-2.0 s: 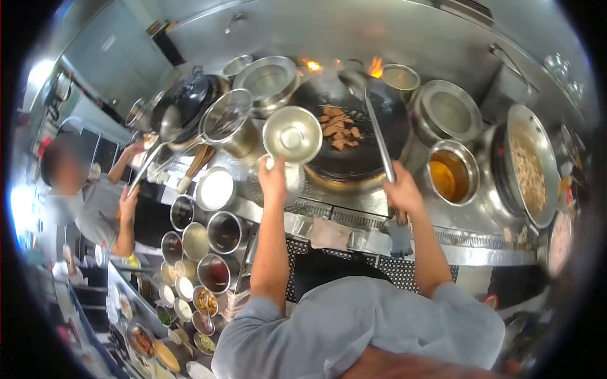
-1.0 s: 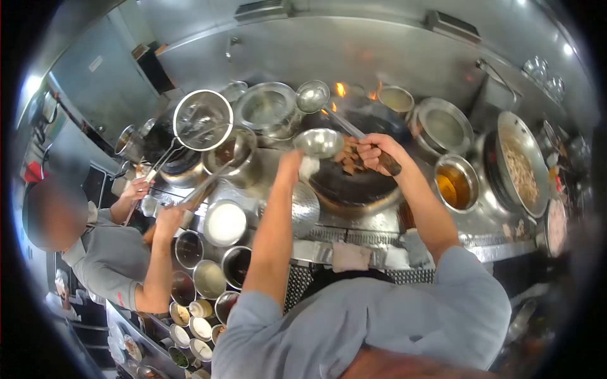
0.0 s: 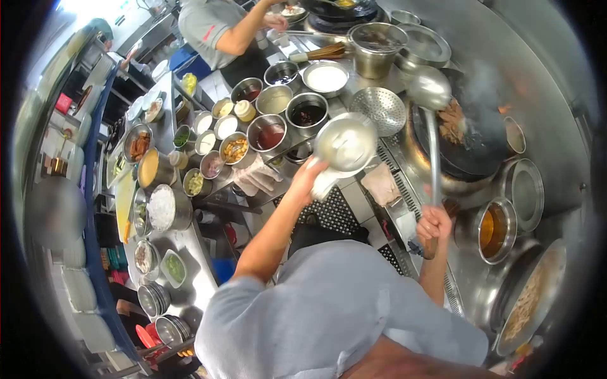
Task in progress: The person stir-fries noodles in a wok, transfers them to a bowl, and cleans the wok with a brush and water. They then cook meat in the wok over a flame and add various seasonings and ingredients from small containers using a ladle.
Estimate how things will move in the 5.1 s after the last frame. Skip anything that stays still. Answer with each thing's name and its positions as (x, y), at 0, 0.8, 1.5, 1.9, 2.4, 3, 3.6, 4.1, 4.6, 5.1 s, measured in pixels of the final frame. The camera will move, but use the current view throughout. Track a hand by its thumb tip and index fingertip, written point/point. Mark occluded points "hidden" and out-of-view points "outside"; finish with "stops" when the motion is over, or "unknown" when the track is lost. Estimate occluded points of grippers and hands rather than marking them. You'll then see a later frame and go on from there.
long steel ladle: (433, 142) (312, 135) (462, 140) (405, 119) (259, 138) (251, 115) (239, 98) (190, 191) (193, 197) (190, 169)
small steel bowl: (345, 144) (189, 308) stops
white cloth: (324, 182) (222, 279) (332, 201) (391, 142) (255, 163) (251, 132) (240, 112) (200, 205) (201, 210) (196, 181)
small metal seasoning spoon: hidden (204, 143) (204, 143) (204, 143) (204, 143) (204, 143) (204, 143) (192, 147) (204, 138) (214, 118)
left hand: (326, 162)/(328, 155) (210, 282)/(213, 272) (314, 188)/(335, 184) (384, 130)/(388, 139) (254, 160)/(265, 162) (248, 128)/(257, 132) (235, 110)/(246, 112) (195, 204)/(206, 202) (196, 210)/(207, 208) (193, 179)/(203, 179)
right hand: (436, 208)/(430, 187) (330, 175)/(328, 164) (453, 190)/(452, 174) (351, 177)/(353, 167) (283, 85)/(285, 85) (292, 76)/(296, 77) (297, 73)/(298, 76) (196, 142)/(192, 139) (198, 130)/(202, 130) (208, 105)/(213, 108)

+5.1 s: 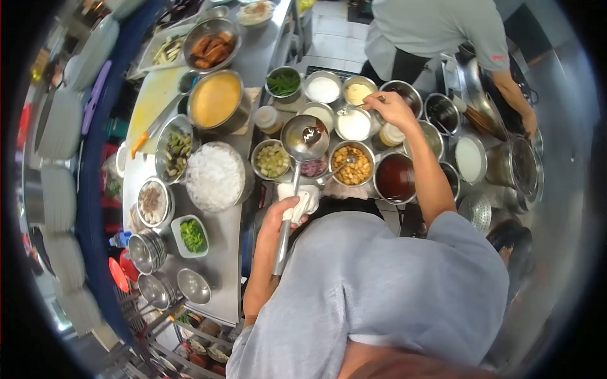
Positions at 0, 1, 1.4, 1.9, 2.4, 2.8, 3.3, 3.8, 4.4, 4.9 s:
long steel ladle: (297, 176) (319, 156) (318, 154) (294, 183) (271, 204) (273, 194) (286, 187) (313, 167) (317, 151) (328, 141)
white cloth: (299, 201) (318, 187) (317, 184) (298, 215) (284, 232) (283, 222) (298, 220) (322, 196) (327, 183) (338, 172)
squeeze bottle of amber liquid: (390, 135) (390, 135) (390, 135) (390, 135) (390, 135) (390, 135) (390, 135) (393, 136) (365, 158) (363, 162)
small metal seasoning spoon: (353, 109) (363, 91) (365, 90) hidden hidden hidden (364, 97) stops
left hand: (298, 200)/(307, 201) (315, 182)/(323, 184) (315, 179)/(322, 180) (293, 213)/(304, 214) (280, 233)/(288, 231) (278, 221)/(289, 220) (289, 223)/(302, 225) (313, 196)/(323, 200) (323, 185)/(329, 185) (334, 169)/(338, 173)
right hand: (368, 100)/(366, 103) (377, 83)/(375, 86) (383, 83)/(379, 85) (338, 108)/(336, 83) (267, 137)/(244, 128) (273, 114)/(258, 117) (316, 127)/(308, 96) (394, 143)/(397, 110) (365, 135)/(351, 131) (366, 126)/(351, 135)

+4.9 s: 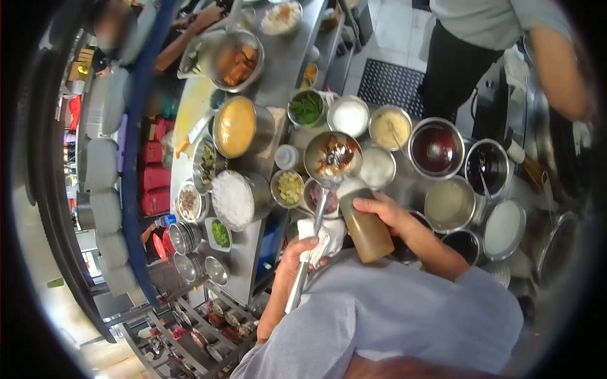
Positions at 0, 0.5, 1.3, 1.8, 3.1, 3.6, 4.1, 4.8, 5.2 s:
long steel ladle: (322, 204) (332, 189) (282, 231) (285, 272) (292, 275) (286, 276) (293, 274) (294, 258) (281, 252)
white cloth: (322, 239) (329, 223) (289, 263) (288, 294) (296, 291) (292, 296) (301, 298) (307, 281) (290, 279)
squeeze bottle of amber liquid: (364, 222) (403, 197) (412, 190) stops
left hand: (314, 239)/(325, 236) (318, 221)/(332, 226) (282, 266)/(293, 262) (283, 296)/(294, 289) (292, 293)/(304, 288) (286, 296)/(297, 292) (289, 291)/(299, 290) (294, 272)/(304, 270) (281, 282)/(293, 279)
right hand: (358, 203)/(351, 198) (402, 208)/(413, 174) (365, 226)/(368, 215) (362, 225)/(367, 220) (365, 220)/(370, 212) (283, 215)/(285, 207) (289, 193)/(291, 191) (273, 204)/(272, 199) (277, 249)/(280, 246)

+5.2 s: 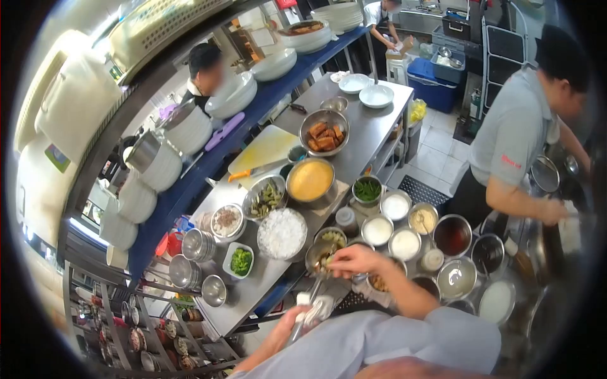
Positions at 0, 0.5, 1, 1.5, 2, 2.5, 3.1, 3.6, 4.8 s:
long steel ladle: (318, 282) (399, 344) hidden hidden hidden hidden hidden hidden hidden
white cloth: (315, 309) (411, 323) outside outside outside outside outside outside outside
left hand: (307, 308)/(316, 311) (408, 312)/(415, 320) outside unknown
right hand: (332, 268)/(331, 270) (362, 368)/(357, 364) unknown

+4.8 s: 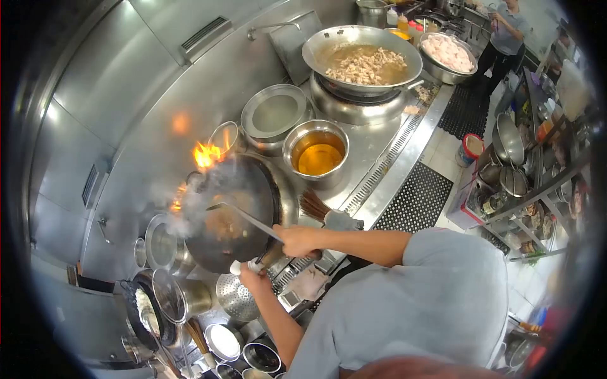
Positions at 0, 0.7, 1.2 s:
long steel ladle: (251, 221) (256, 120) (265, 53)
white cloth: (247, 268) (283, 312) (309, 327)
left hand: (245, 257)/(247, 256) (270, 322)/(280, 305) (287, 332)/(295, 318)
right hand: (287, 246)/(282, 235) (229, 163)/(230, 163) (284, 85)/(284, 67)

